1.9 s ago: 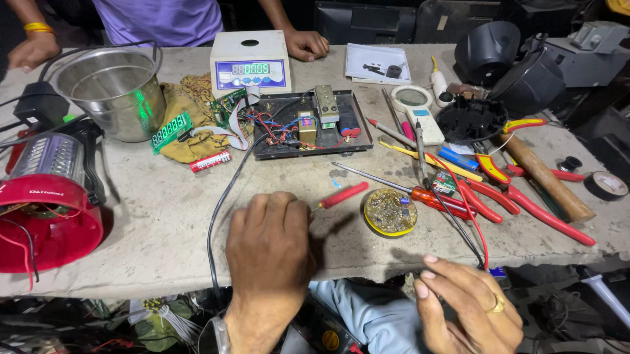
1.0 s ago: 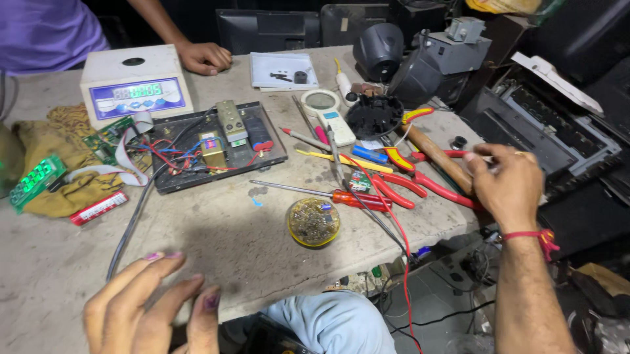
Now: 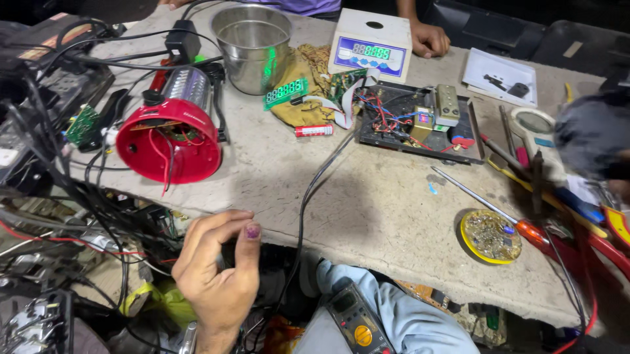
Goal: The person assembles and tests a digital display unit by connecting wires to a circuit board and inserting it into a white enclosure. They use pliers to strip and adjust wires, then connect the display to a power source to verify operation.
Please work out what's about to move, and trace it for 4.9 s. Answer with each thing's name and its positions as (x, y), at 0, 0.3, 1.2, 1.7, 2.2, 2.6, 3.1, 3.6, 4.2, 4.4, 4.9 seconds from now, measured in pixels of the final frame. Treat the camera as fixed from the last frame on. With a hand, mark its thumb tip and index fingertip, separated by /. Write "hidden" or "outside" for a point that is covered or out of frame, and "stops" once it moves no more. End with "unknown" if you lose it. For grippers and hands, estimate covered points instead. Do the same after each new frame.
black round plastic cover: (596, 136) (307, 172) (251, 161) stops
round yellow tin: (490, 236) (490, 236) (515, 240) hidden hidden hidden outside stops
multimeter with yellow dial: (356, 323) (356, 323) (356, 323) (356, 323) (351, 341) (400, 327) hidden hidden hidden hidden hidden
red-handled long screwdriver: (516, 225) (516, 225) (516, 225) (516, 225) (516, 225) (516, 225) (516, 225) (516, 225) (516, 225) (496, 183) (518, 196)
thin yellow tool: (527, 185) (527, 185) (527, 185) (527, 185) (527, 185) (527, 185) (527, 185) (527, 185) (527, 185) (527, 185) (546, 162)
left hand: (254, 223)/(248, 222) (278, 198)/(277, 202) (387, 307)/(380, 303) (386, 296)/(380, 292) (340, 312)/(332, 303) (384, 289)/(377, 275) (388, 322)/(387, 313) (427, 339)/(418, 330) (513, 219)/(513, 210) (540, 230)/(542, 226) (551, 218)/(571, 201)
right hand: (575, 206)/(569, 164) (343, 214)/(331, 181) (493, 245)/(559, 208) unknown

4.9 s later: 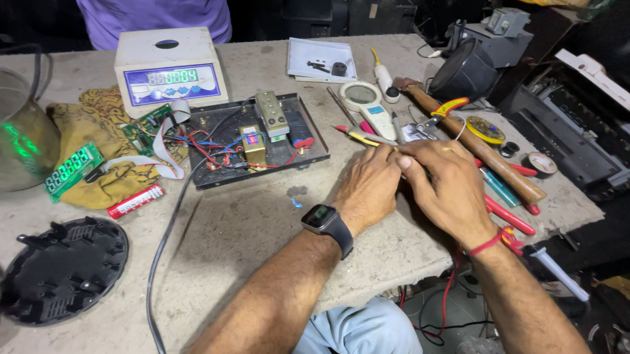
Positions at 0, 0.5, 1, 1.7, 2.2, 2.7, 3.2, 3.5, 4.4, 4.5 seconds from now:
black scale base with transformer and wiring: (256, 140) (256, 140) (253, 144) (298, 186) (299, 194) (304, 199) stops
green LED display board: (73, 170) (73, 170) (73, 170) (73, 170) (73, 170) (91, 156) (68, 141) (68, 153) (91, 186) (100, 189)
green main circuit board: (150, 129) (150, 129) (150, 129) (150, 129) (150, 129) (150, 129) (150, 129) (150, 129) (172, 142) (191, 137)
red-handled long screwdriver: (348, 194) (371, 208) (403, 228) (403, 228) (403, 228) hidden hidden hidden hidden hidden
thin yellow tool: (364, 139) (375, 148) (381, 154) stops
left hand: (389, 184)/(396, 163) (287, 154)/(286, 150) (174, 254)/(146, 248) (198, 324)/(193, 310) (123, 190)/(124, 186) (82, 180)/(65, 144) (80, 155)/(54, 128) (82, 160)/(48, 128) (121, 188)/(124, 170) (124, 193)/(127, 178)
right hand: (402, 163)/(406, 150) (322, 178)/(315, 159) (296, 186)/(296, 178) (347, 244)/(346, 234) (340, 264)/(349, 249) (380, 186)/(389, 181) (298, 129)/(312, 127) (276, 135)/(284, 128) (200, 122)/(195, 117) (215, 116)/(214, 113)

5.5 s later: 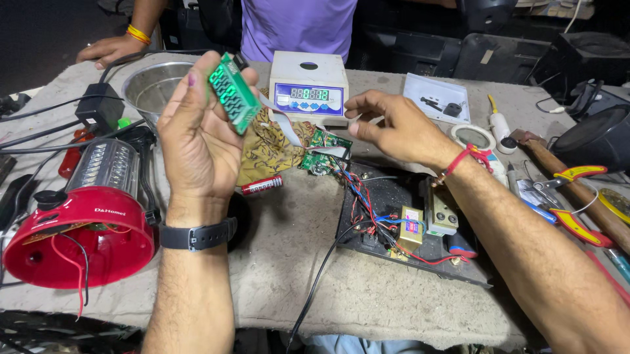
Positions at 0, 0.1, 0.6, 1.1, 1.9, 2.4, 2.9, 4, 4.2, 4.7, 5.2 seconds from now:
green LED display board: (233, 92) (273, 78) (439, 82) (458, 112) (412, 155) stops
green main circuit board: (326, 154) (326, 154) (326, 154) (328, 156) (328, 153) (331, 135) (324, 147) (313, 176) stops
white scale enclosure: (309, 87) (309, 87) (309, 87) (309, 87) (309, 87) (313, 58) (339, 72) (318, 75) (319, 81) (309, 87) (309, 85)
yellow patterned cloth: (268, 149) (268, 149) (268, 149) (268, 149) (268, 149) (268, 149) (268, 149) (247, 119) (251, 129) (234, 134) (234, 134)
orange wire bundle with white connector: hidden hidden hidden hidden hidden (301, 112) (301, 112) (301, 112) (301, 112) (308, 121) (281, 136)
left hand: (208, 81)/(220, 57) (243, 105)/(245, 52) (336, 164)/(341, 97) (320, 156)/(322, 120) (315, 154)/(320, 135) (317, 144)/(323, 120) (312, 151)/(318, 130) (302, 139)/(277, 106) (301, 149)/(286, 119) (309, 126)/(301, 113) (285, 113)/(283, 92)
right hand: (348, 133)/(344, 107) (340, 161)/(345, 96) (444, 66)/(439, 57) (469, 98)/(474, 94) (360, 129)/(358, 93) (358, 76)/(351, 57) (388, 74)/(385, 55) (374, 87)/(359, 61) (368, 87)/(354, 67) (357, 100)/(344, 73) (358, 94)/(345, 68)

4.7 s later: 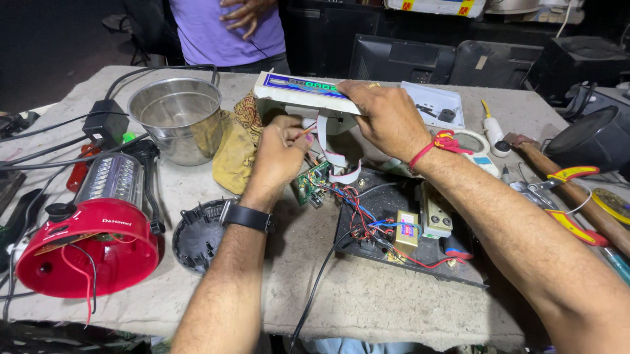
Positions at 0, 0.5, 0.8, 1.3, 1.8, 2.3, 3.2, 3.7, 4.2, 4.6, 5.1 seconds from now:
white scale enclosure: (308, 99) (309, 98) (313, 97) (312, 98) (313, 97) (325, 105) (317, 102) (308, 106) (307, 108) (303, 119) (303, 119)
orange wire bundle with white connector: (307, 133) (281, 151) (315, 134) (290, 125) (329, 127) (353, 134) (357, 140) (346, 175) (292, 161) (301, 160) (292, 187)
left hand: (309, 136)/(301, 123) (285, 125)/(283, 105) (305, 137)/(305, 100) (269, 124)/(273, 106) (313, 125)/(312, 104) (338, 99)/(338, 103) (330, 95)/(334, 100) (332, 99)/(321, 111) (306, 97)/(312, 123) (311, 171)/(295, 144) (296, 192)/(296, 174)
right hand: (355, 110)/(341, 85) (355, 104)/(342, 81) (353, 106)/(341, 81) (349, 107)/(341, 82) (342, 126)/(347, 86) (353, 143)/(373, 145) (377, 156)/(391, 156) (386, 223)/(379, 209) (324, 178)/(321, 164) (321, 152)/(317, 138) (315, 180)/(316, 170)

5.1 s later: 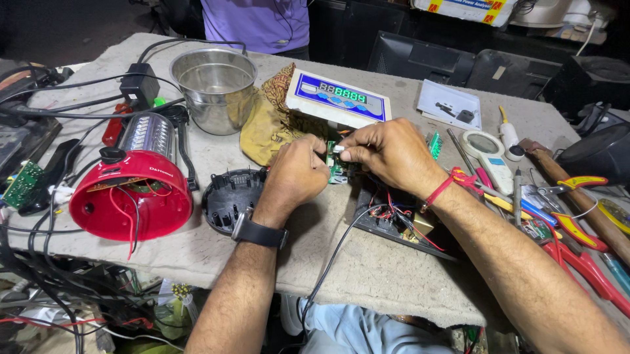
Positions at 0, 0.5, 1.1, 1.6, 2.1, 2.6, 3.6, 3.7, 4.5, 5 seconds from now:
orange wire bundle with white connector: (340, 146) (345, 132) (343, 140) (344, 141) (344, 141) (347, 140) (348, 138) (348, 137) (372, 136) (372, 136)
left hand: (320, 167)/(321, 151) (322, 168)/(329, 137) (325, 167)/(329, 137) (327, 167)/(329, 137) (328, 167)/(333, 162) (324, 162)/(322, 166) (331, 174)/(328, 157) (333, 175)/(328, 154) (330, 165)/(326, 145) (332, 107)/(323, 76)
right hand: (342, 155)/(343, 146) (346, 153)/(347, 145) (342, 166)/(348, 157) (342, 166)/(349, 157) (342, 167)/(348, 159) (344, 171)/(347, 162) (347, 163)/(349, 154) (354, 156)/(351, 149) (393, 122)/(364, 129) (413, 106)/(373, 116)

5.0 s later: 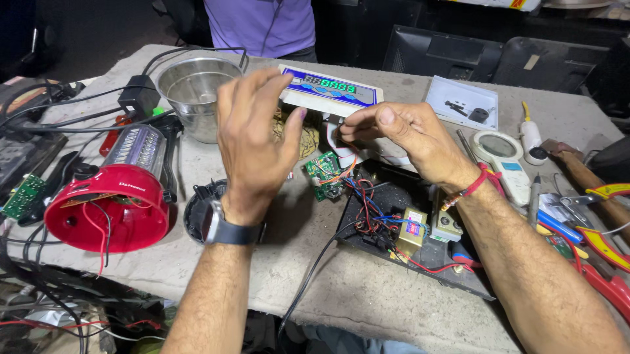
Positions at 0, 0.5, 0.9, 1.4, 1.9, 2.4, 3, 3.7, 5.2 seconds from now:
green LED display board: (419, 152) (419, 152) (419, 152) (429, 153) (436, 154) (434, 158) (437, 160) hidden (431, 171)
white scale enclosure: (329, 93) (331, 88) (335, 88) (333, 88) (333, 89) (333, 89) (335, 80) stops
left hand: (300, 116)/(286, 83) (321, 102)/(309, 70) (323, 102)/(308, 73) (323, 104)/(307, 73) (325, 112)/(309, 83) (324, 105)/(299, 71) (321, 95)/(291, 74) (306, 82)/(278, 80) (311, 81)/(282, 77)
right hand: (383, 113)/(349, 123) (381, 135)/(380, 142) (361, 166)/(355, 149) (389, 136)/(388, 126) (434, 138)/(433, 127) (418, 157)/(421, 136) (429, 152)/(429, 135) (386, 149)/(385, 148) (367, 161)/(346, 151)

